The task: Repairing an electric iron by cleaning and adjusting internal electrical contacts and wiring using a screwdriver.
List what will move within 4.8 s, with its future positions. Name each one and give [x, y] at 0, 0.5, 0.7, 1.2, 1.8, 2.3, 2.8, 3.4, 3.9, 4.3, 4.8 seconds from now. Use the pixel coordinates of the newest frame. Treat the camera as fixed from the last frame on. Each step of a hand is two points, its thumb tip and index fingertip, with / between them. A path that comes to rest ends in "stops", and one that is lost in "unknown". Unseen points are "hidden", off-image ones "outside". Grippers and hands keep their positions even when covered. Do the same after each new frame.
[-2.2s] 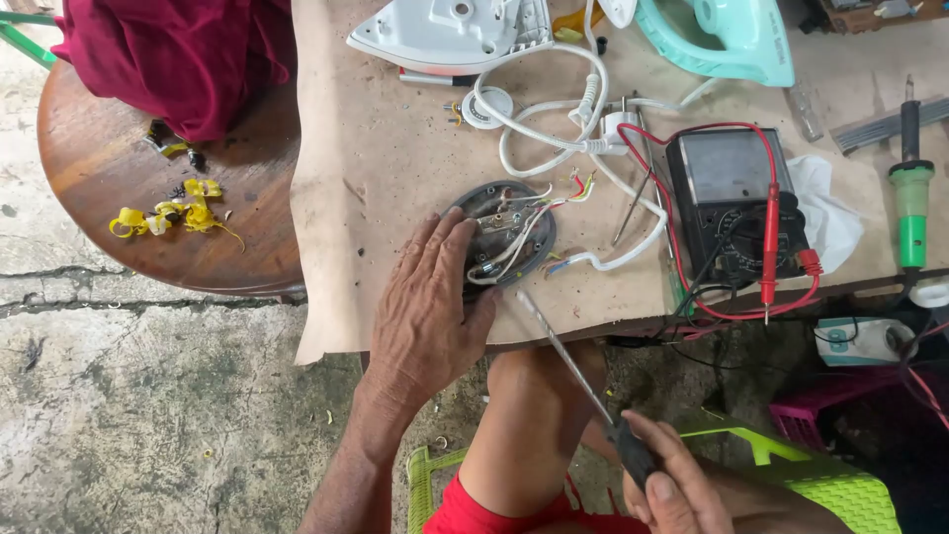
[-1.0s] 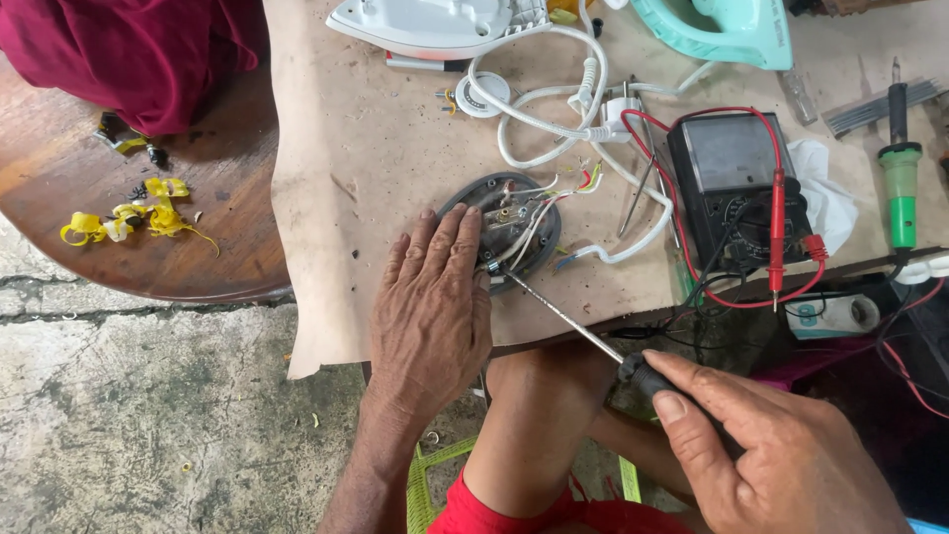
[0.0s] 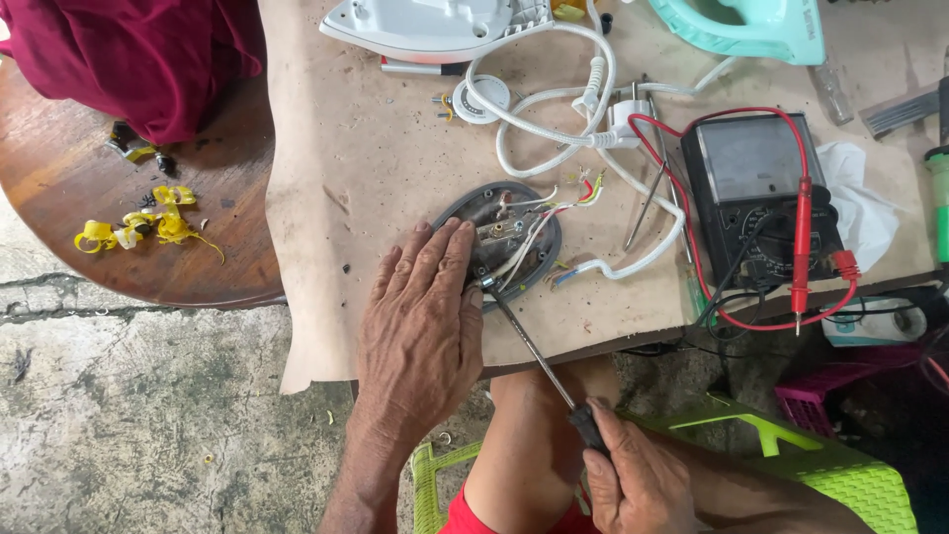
black-handled screwdriver: [577, 411] [570, 412] [572, 414] [565, 412] [569, 408] [610, 400] [616, 349] [734, 416] [665, 424] [673, 364] [613, 166]
left hand: [475, 296]/[470, 228] [474, 294]/[469, 227] [474, 290]/[469, 228] [473, 295]/[468, 229] [475, 296]/[470, 227] [471, 296]/[466, 228] [472, 297]/[463, 227] [459, 312]/[460, 260] [476, 292]/[477, 275] [478, 297]/[472, 280] [475, 300]/[468, 281]
right hand: [593, 454]/[597, 404] [587, 451]/[588, 402] [596, 450]/[585, 408] [586, 450]/[581, 402] [581, 452]/[592, 400] [646, 436]/[625, 377] [654, 368]/[611, 339] [804, 480]/[750, 393] [703, 460]/[676, 409] [696, 417]/[700, 350] [623, 211]/[634, 138]

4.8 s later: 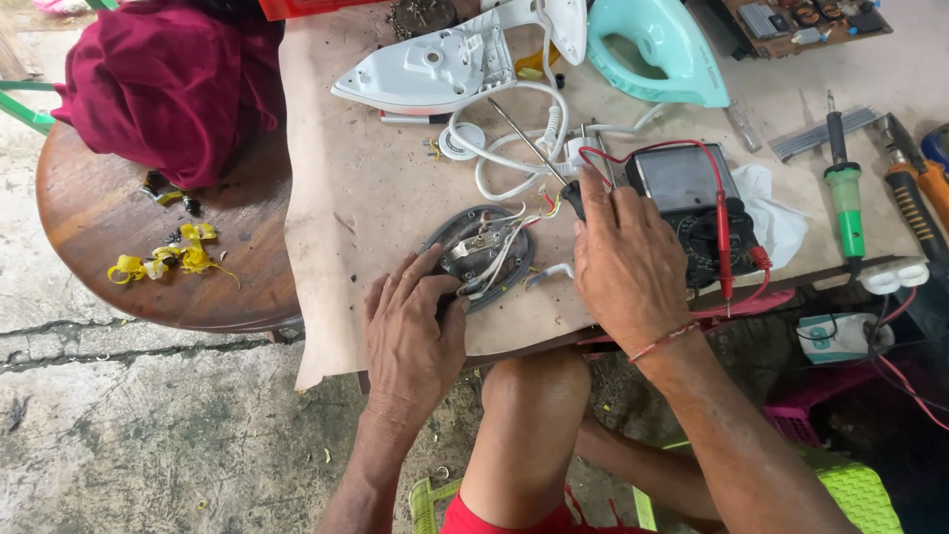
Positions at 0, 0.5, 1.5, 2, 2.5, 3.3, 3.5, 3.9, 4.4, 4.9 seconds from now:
grey iron soleplate: [472, 257] [474, 252] [467, 254] [471, 250] [472, 251] [475, 256] [476, 258] [475, 254] [474, 255] [441, 240]
white sleeved wire: [488, 271] [478, 289] [481, 289] [475, 295] [478, 297] [482, 294] [490, 301] [515, 290] [525, 291] [545, 294]
left hand: [463, 301]/[456, 286] [457, 301]/[464, 294] [455, 302]/[459, 296] [455, 300]/[461, 293] [457, 301]/[459, 295] [458, 302]/[466, 295] [459, 300]/[465, 290] [457, 294]/[464, 277] [472, 307]/[461, 255] [526, 291]/[556, 275]
right hand: [579, 223]/[582, 166] [481, 304]/[481, 286] [507, 275]/[506, 280] [487, 307]/[499, 296] [476, 300]/[495, 294] [480, 306]/[483, 311] [493, 312]/[498, 316] [522, 321]/[521, 302] [545, 308]/[542, 302] [583, 271]/[575, 288]

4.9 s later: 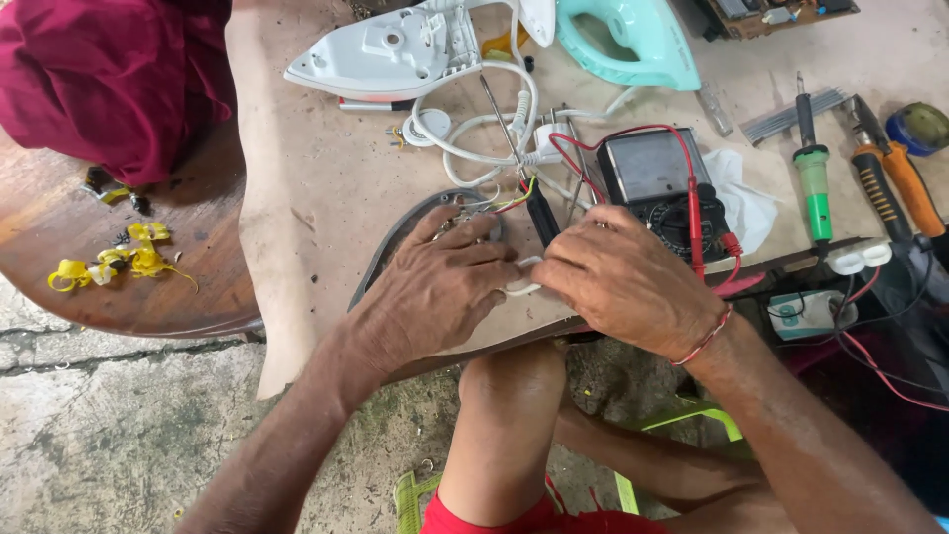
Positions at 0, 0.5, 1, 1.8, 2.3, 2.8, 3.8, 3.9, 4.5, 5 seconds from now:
grey iron soleplate: [408, 237] [452, 203] [448, 200] [481, 266] [481, 266] [479, 266] [479, 269] [478, 266] [482, 267] [445, 257]
white sleeved wire: [519, 289] [523, 294] [530, 291] [511, 275] [509, 270] [509, 277] [509, 273] [508, 275] [535, 363] [495, 368]
left hand: [500, 288]/[529, 270] [513, 298]/[525, 284] [517, 282]/[535, 253] [507, 263]/[498, 254] [493, 251]/[501, 249] [489, 246]/[503, 246] [494, 241]/[504, 246] [494, 239]/[504, 244] [489, 242]/[503, 241] [462, 245]/[470, 232]
right hand: [557, 266]/[549, 283] [538, 294]/[556, 296] [550, 314]/[561, 322] [534, 293]/[541, 303] [535, 297]/[547, 314] [528, 314]/[543, 319] [520, 299]/[538, 306] [523, 306]/[542, 318] [545, 400]/[546, 430] [495, 398]/[483, 422]

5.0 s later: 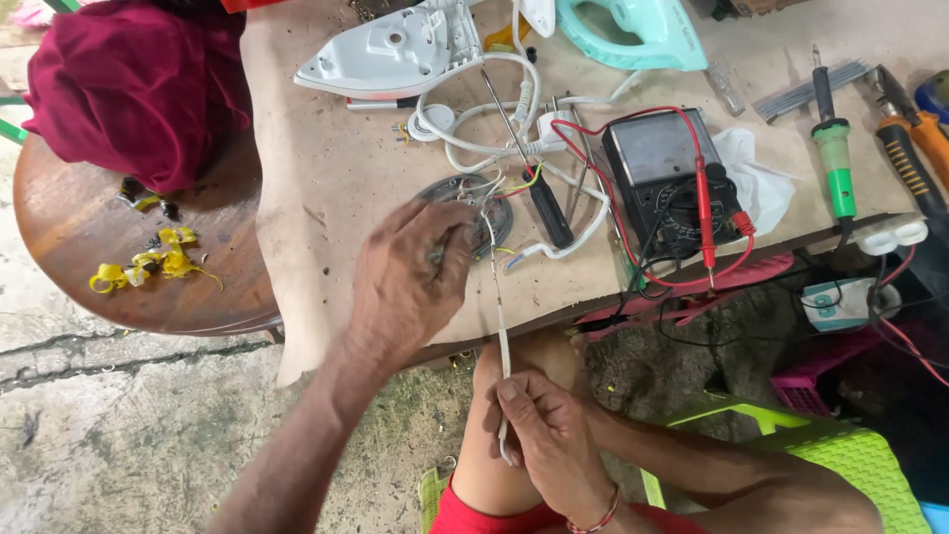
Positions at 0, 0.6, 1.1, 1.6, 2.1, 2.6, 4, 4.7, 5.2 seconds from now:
white sleeved wire: [504, 353] [458, 364] [484, 382] [451, 359] [461, 313] [385, 317] [406, 318] [442, 323] [449, 331]
teal iron handle cover: [636, 36] [636, 36] [636, 36] [636, 36] [636, 36] [599, 13] [640, 4] stops
yellow utility knife: [503, 36] [503, 36] [503, 36] [503, 36] [503, 36] [503, 36] [503, 36] [504, 29] [531, 52]
left hand: [465, 229]/[473, 217] [466, 250]/[464, 279] [502, 322]/[491, 365] [452, 314]/[475, 317] [457, 330]/[462, 332] [367, 328]/[379, 323] [385, 329]/[396, 318] [419, 351]/[433, 337] [438, 363]/[457, 351]
right hand: [505, 382]/[494, 407] [448, 393]/[436, 411] [469, 406]/[461, 411] [545, 445]/[514, 431] [625, 171]/[609, 158] outside [528, 41]/[501, 17] [538, 28]/[502, 15] [552, 29]/[531, 51]

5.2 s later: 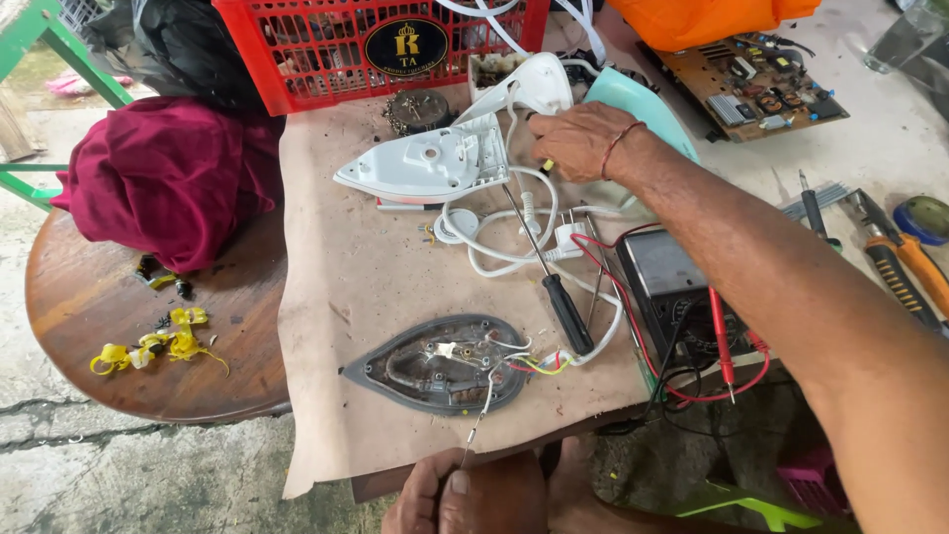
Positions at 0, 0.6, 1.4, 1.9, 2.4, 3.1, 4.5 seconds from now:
white sleeved wire: [470, 441] [479, 463] [479, 471] [486, 467] [491, 469] [495, 472] [499, 477]
yellow utility knife: [547, 166] [709, 307] [544, 472] [528, 465] [529, 466] [536, 467] [534, 478]
left hand: [460, 479]/[478, 462] [468, 501]/[484, 485] [469, 501]/[482, 447] [478, 497]/[490, 450] [482, 499]/[496, 454] [484, 499]/[498, 454] [496, 496]/[501, 466]
right hand: [567, 149]/[546, 163] [727, 413]/[730, 324] [557, 501]/[545, 458] [548, 489]/[532, 452] [546, 493]/[534, 453] [572, 487]/[545, 455] [594, 513]/[551, 461]

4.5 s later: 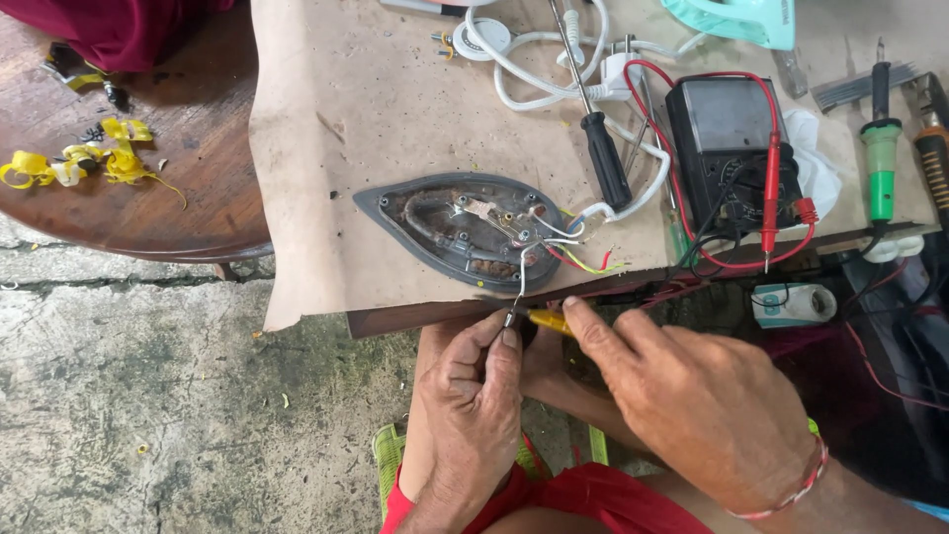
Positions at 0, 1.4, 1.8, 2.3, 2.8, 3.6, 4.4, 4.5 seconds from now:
left hand: [506, 336]/[511, 310] [496, 322]/[512, 330] [497, 321]/[516, 329] [495, 327]/[497, 305] [506, 323]/[504, 307] [504, 320]/[513, 312] [505, 323]/[510, 324] [509, 327]/[514, 321]
right hand: [609, 356]/[571, 304] [570, 349]/[547, 316] [556, 345]/[548, 306] [564, 348]/[559, 308] [557, 349]/[551, 310] [567, 344]/[560, 306] [563, 362]/[548, 321] [569, 354]/[561, 311]

